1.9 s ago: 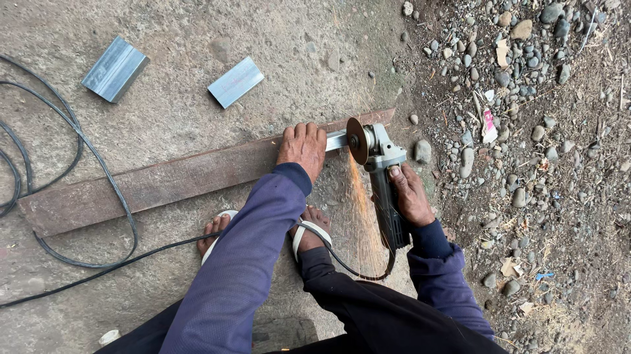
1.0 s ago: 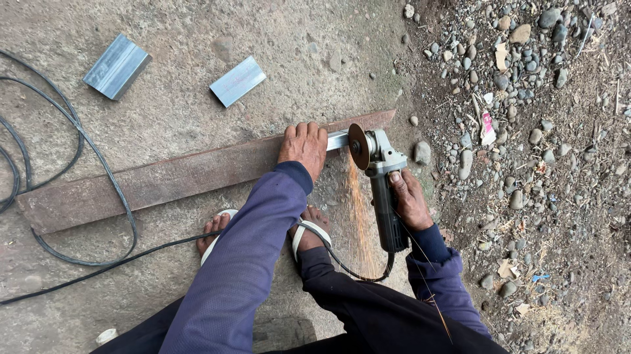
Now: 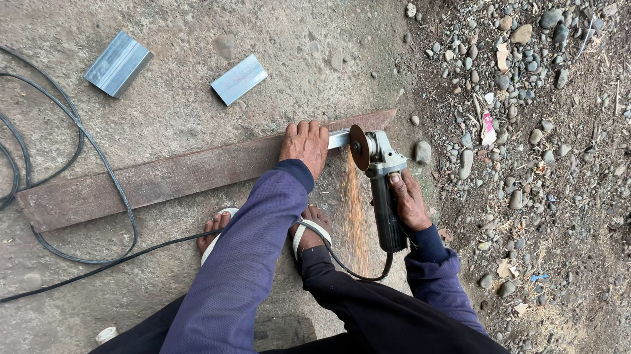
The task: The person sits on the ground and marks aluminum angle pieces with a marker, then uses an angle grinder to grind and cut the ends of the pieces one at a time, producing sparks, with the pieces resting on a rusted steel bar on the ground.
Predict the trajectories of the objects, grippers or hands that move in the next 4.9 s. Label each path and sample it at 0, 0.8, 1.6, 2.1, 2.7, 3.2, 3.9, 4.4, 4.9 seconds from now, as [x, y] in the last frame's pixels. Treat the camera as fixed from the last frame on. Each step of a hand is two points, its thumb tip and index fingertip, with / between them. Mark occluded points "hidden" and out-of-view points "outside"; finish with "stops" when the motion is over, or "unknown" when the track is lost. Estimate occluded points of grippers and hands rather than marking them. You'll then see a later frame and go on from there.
left hand: [320, 139]/[318, 127] [318, 140]/[318, 127] [318, 138]/[317, 127] [319, 139]/[318, 126] [318, 137]/[315, 126] [318, 137]/[317, 123] [317, 152]/[317, 130] [314, 145]/[317, 114] [318, 153]/[320, 120]
right hand: [393, 171]/[381, 164] [391, 172]/[380, 168] [388, 171]/[380, 161] [387, 169]/[379, 160] [388, 165]/[377, 157] [386, 162]/[375, 154] [396, 175]/[388, 163] [392, 186]/[378, 182] [377, 177]/[366, 171]

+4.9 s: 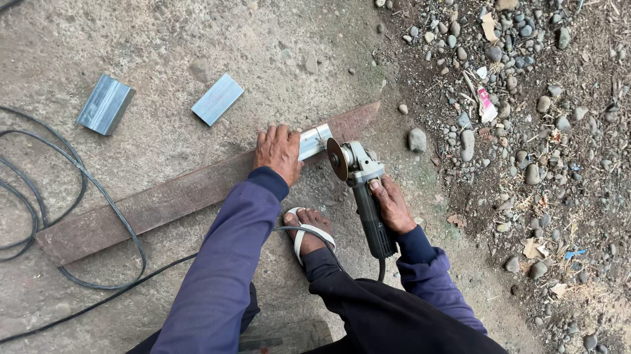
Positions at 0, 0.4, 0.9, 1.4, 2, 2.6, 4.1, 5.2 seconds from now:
left hand: [306, 157]/[302, 124] [294, 148]/[300, 119] [298, 151]/[299, 118] stops
right hand: [367, 173]/[358, 167] [365, 169]/[358, 162] [366, 171]/[359, 160] [366, 171]/[361, 158] [370, 172]/[362, 164] [365, 157]/[357, 154] [362, 142]/[354, 143] [360, 138]/[351, 138]

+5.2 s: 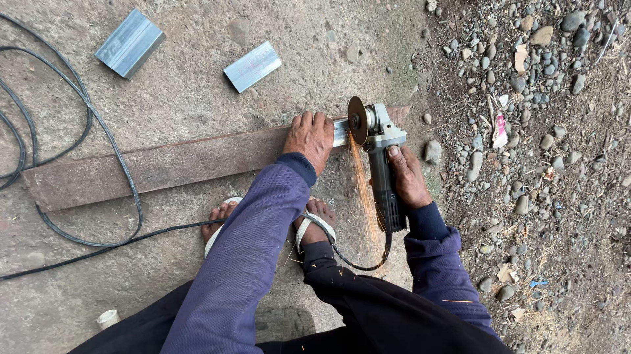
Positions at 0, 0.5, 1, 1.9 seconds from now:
right hand: [390, 138]/[376, 136] [389, 140]/[379, 137] [390, 143]/[380, 138] [389, 142]/[395, 134]

